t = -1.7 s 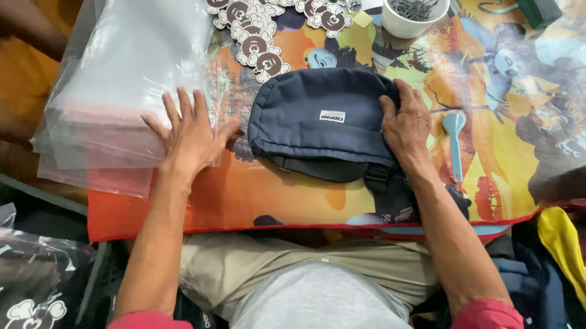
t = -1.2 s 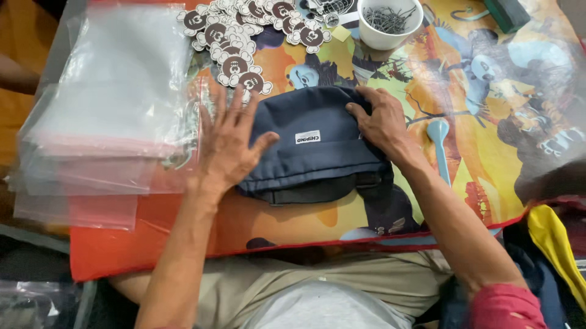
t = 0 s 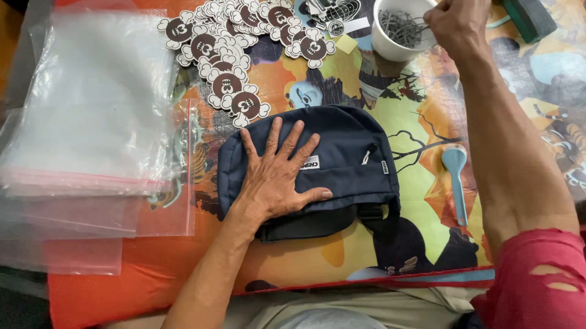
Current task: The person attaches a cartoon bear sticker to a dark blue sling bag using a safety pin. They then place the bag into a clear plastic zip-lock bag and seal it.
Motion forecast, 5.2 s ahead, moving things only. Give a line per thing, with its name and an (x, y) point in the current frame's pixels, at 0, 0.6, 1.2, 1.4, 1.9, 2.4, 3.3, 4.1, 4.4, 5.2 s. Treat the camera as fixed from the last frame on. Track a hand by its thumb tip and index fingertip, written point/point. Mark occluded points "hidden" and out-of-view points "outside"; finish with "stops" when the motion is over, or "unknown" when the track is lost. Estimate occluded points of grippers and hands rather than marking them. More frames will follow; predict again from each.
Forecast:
thin black pin fastener: (419, 25) (428, 23) outside outside outside outside hidden (329, 146) (327, 146) (328, 141)
left hand: (330, 194)/(319, 135) (331, 207)/(318, 146) (328, 154)/(310, 122) (326, 155)/(312, 128) (328, 154)/(313, 127) (329, 154)/(313, 127) (338, 123)/(327, 119) (318, 142)/(303, 137) (318, 139)/(303, 135) (322, 138)/(308, 137)
right hand: (427, 16)/(431, 18) (439, 12)/(446, 12) outside (453, 25)/outside (412, 8)/(420, 11) outside (379, 65)/(380, 74) (343, 153)/(342, 139) (335, 153)/(331, 145) (325, 146)/(332, 134)

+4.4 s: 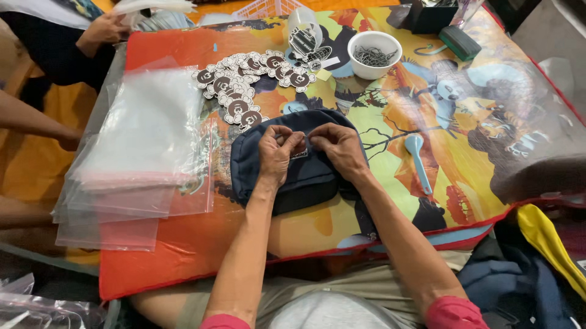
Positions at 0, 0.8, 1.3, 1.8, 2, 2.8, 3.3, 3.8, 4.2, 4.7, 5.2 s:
right hand: (312, 139)/(309, 133) (307, 139)/(311, 130) (306, 140)/(312, 134) (302, 143)/(305, 138) (307, 138)/(305, 136) (308, 142)/(306, 136) (310, 140)/(309, 135) (310, 141)/(311, 135) (305, 141)/(306, 136) (308, 146)/(309, 137) (303, 147)/(304, 136)

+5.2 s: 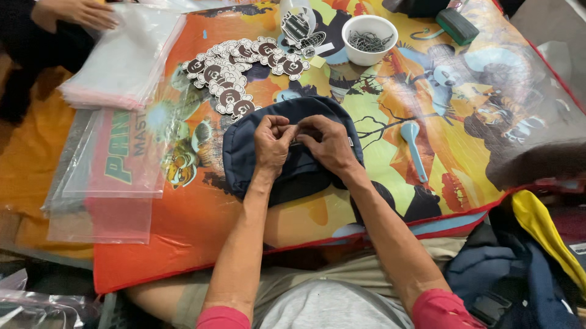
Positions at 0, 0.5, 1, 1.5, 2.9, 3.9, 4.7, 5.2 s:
thin black pin fastener: (298, 127) (300, 128) (300, 126) (300, 128) hidden (343, 134) (339, 132) (338, 131)
left hand: (297, 126)/(288, 121) (295, 125)/(286, 121) (296, 124)/(286, 119) (297, 125)/(287, 119) (330, 174)/(334, 159) (333, 133)/(331, 125) stops
right hand: (296, 136)/(297, 124) (302, 130)/(300, 127) (306, 119)/(301, 125) (297, 133)/(297, 124) (357, 184)/(361, 182) (347, 136)/(347, 135) (342, 135)/(343, 133) (339, 137)/(340, 127)

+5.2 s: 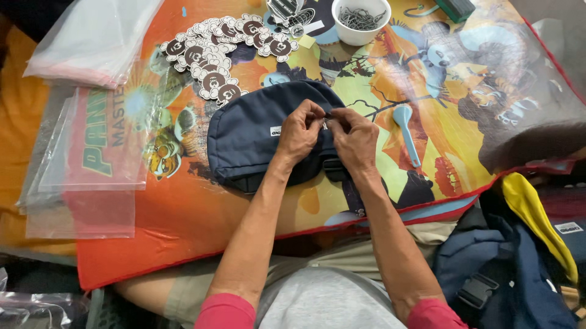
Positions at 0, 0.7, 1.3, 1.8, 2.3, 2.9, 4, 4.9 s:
right hand: (329, 122)/(330, 112) (329, 123)/(330, 120) (330, 126)/(332, 124) (329, 128)/(332, 126) (326, 126)/(328, 123) (332, 127)/(328, 116) (323, 126)/(322, 123) (328, 126)/(324, 120)

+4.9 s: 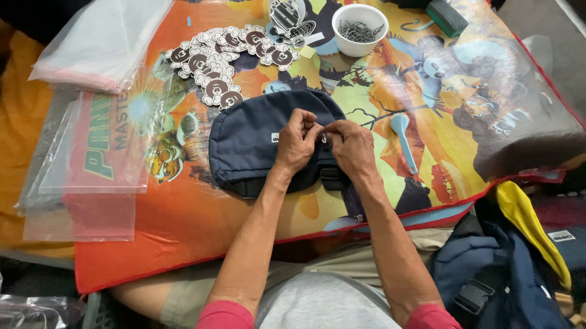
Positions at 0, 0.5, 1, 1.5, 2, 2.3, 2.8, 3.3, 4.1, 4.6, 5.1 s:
brown and white cartoon bear sticker tag: (231, 100) (231, 100) (231, 100) (231, 100) (231, 100) (231, 100) (231, 100) (231, 100) (231, 100) (233, 99) (228, 61)
left hand: (318, 126)/(313, 119) (318, 126)/(312, 119) (319, 127)/(313, 120) (319, 126)/(314, 119) (320, 126)/(313, 121) (319, 126)/(312, 121) (320, 125)/(312, 123) (317, 122)/(312, 123) (317, 125)/(310, 122) (231, 106)/(228, 102) (236, 69)/(222, 58)
right hand: (328, 133)/(324, 128) (339, 126)/(330, 124) (322, 135)/(324, 129) (328, 130)/(324, 128) (324, 137)/(322, 129) stops

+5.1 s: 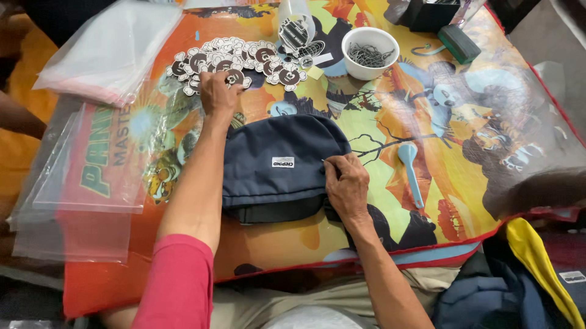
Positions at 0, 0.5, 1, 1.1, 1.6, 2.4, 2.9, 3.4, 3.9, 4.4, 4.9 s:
thin black pin fastener: (323, 161) (324, 160) (323, 160) (324, 160) (322, 164) (309, 165) (316, 153) (316, 155) (317, 155) (313, 159) (311, 159)
brown and white cartoon bear sticker tag: (233, 79) (238, 72) (230, 71) (228, 68) (231, 73) (288, 155) (305, 154) (308, 156) (309, 158) (301, 150) (300, 148)
left hand: (241, 86)/(228, 75) (245, 75)/(234, 69) (222, 72)/(219, 65) (215, 70)/(214, 65) (225, 91)/(221, 71) (292, 156)/(283, 137) (303, 156)/(313, 150) (304, 159)/(314, 152) (304, 161)/(311, 158) (312, 158)/(315, 153) (310, 156)/(308, 158)
right hand: (326, 162)/(326, 162) (328, 161)/(327, 164) (327, 160)/(327, 162) (327, 160)/(327, 162) (324, 165)/(325, 164) (311, 166)/(312, 164) (319, 156)/(319, 153) (319, 156)/(319, 155) (320, 157)/(319, 155) (318, 160)/(316, 158) (312, 162)/(312, 158)

